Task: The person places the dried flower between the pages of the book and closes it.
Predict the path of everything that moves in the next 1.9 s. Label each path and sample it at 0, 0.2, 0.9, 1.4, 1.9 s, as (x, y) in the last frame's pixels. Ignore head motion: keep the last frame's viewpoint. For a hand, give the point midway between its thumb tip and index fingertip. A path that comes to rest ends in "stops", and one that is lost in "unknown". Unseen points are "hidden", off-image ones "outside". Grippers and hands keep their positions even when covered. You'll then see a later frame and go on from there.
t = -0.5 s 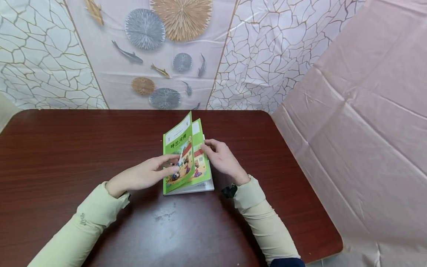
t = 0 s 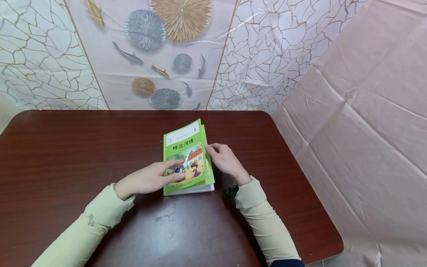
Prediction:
right hand: (210, 147) (213, 149) (214, 152) (213, 156) unknown

